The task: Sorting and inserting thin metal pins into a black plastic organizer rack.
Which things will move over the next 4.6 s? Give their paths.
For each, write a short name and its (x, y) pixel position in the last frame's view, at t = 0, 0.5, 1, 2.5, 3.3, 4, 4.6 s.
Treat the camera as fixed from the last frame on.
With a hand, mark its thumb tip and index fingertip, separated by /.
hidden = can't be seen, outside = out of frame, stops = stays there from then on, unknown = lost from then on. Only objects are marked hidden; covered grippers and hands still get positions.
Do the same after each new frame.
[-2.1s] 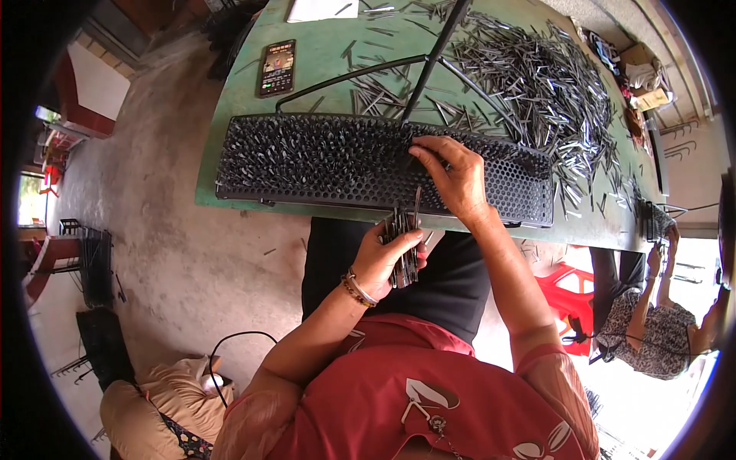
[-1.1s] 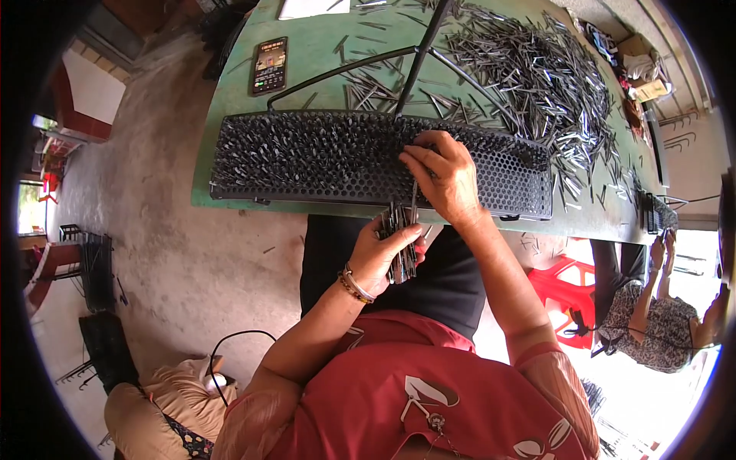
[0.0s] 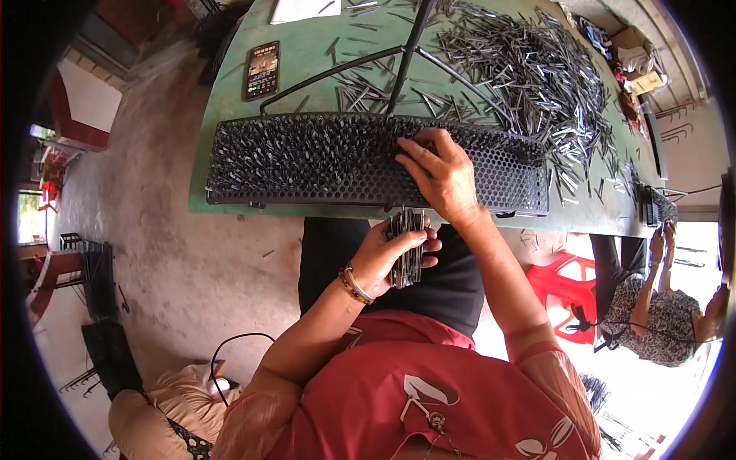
bundle of thin metal pins: (407, 246) (404, 244) (409, 245) (396, 239) (390, 244) (386, 241) (379, 241)
left hand: (422, 233)/(427, 225) (420, 232)/(425, 221) (425, 231)/(429, 221) (415, 229)/(412, 222) (407, 232)/(413, 219) (402, 225)/(407, 212) (394, 225)/(399, 217)
right hand: (410, 157)/(411, 141) (411, 164)/(418, 155) (434, 155)/(435, 153) (409, 193)/(414, 189) (383, 163)/(380, 151) (411, 153)/(412, 157) (401, 148)/(405, 138)

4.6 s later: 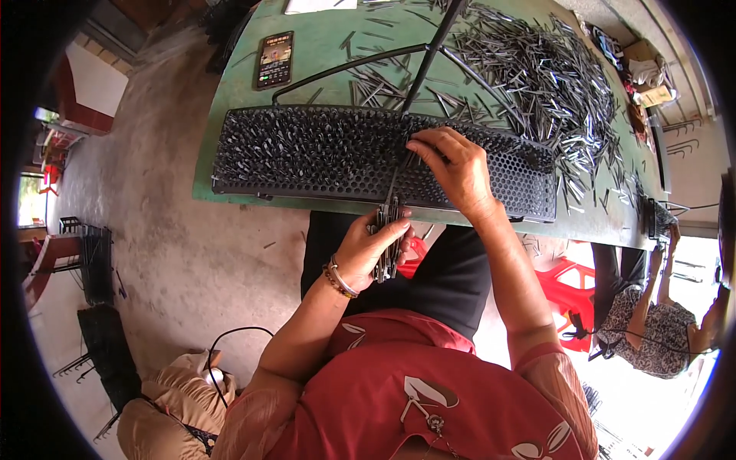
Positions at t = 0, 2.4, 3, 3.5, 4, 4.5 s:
bundle of thin metal pins: (388, 239) (372, 240) (372, 241) (372, 240) (371, 240) (353, 253)
left hand: (405, 224)/(409, 216) (386, 216)/(388, 212) (385, 217)/(388, 212) (385, 216)/(388, 211) (385, 218)/(387, 212) (371, 240)/(372, 230)
right hand: (417, 147)/(421, 137) (416, 152)/(419, 144) (409, 157)/(411, 144) (415, 155)/(419, 142) (418, 159)/(418, 146) (387, 212)/(369, 198)

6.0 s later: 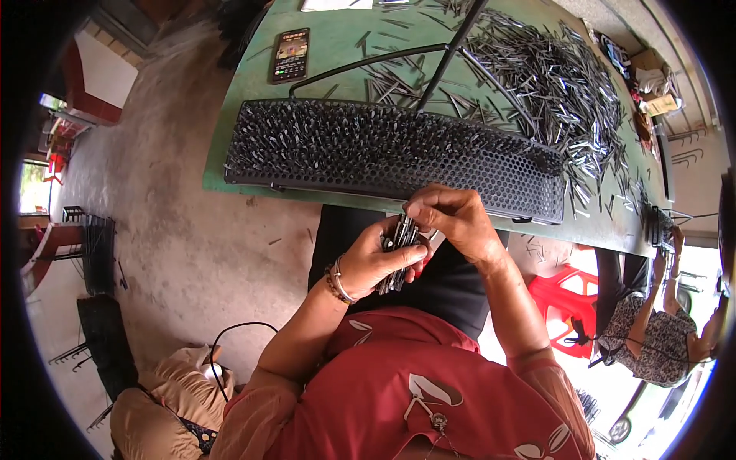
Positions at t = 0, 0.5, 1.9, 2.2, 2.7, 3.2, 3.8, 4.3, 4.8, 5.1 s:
bundle of thin metal pins: (398, 252) (386, 239) (383, 247) (381, 246) (382, 247) (383, 245) (377, 241) (373, 245) (396, 257) (385, 255)
thin metal pin: hidden hidden (396, 202) (403, 174) hidden hidden hidden hidden hidden hidden
thin metal pin: hidden hidden hidden hidden hidden (399, 200) (391, 195) (385, 194) hidden hidden
left hand: (423, 249)/(425, 233) (403, 228)/(406, 214) (406, 241)/(408, 218) (403, 237)/(406, 215) (401, 235)/(406, 224) (404, 234)/(409, 220) (393, 214)/(400, 209) (383, 217)/(390, 215) (416, 236)/(421, 237) (404, 241)/(406, 227)
right hand: (415, 210)/(411, 208) (410, 193)/(407, 194) (403, 180)/(406, 169) (414, 156)/(413, 154) (391, 170)/(390, 156) (417, 153)/(415, 159) (401, 163)/(404, 152) (402, 179)/(405, 165) (432, 160)/(435, 147) (415, 161)/(419, 146)

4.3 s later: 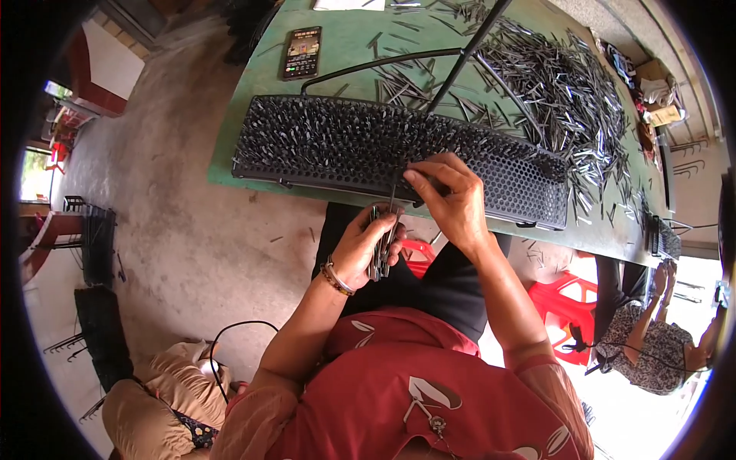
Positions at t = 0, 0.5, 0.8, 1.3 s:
bundle of thin metal pins: (379, 244) (402, 256) (391, 254) (379, 205)
left hand: (390, 216)/(397, 215) (423, 236)/(427, 238) (411, 241)/(412, 227) (411, 197)/(396, 154)
right hand: (411, 179)/(415, 165) (441, 161)/(444, 149) (424, 162)/(428, 147) (446, 177)/(423, 168)

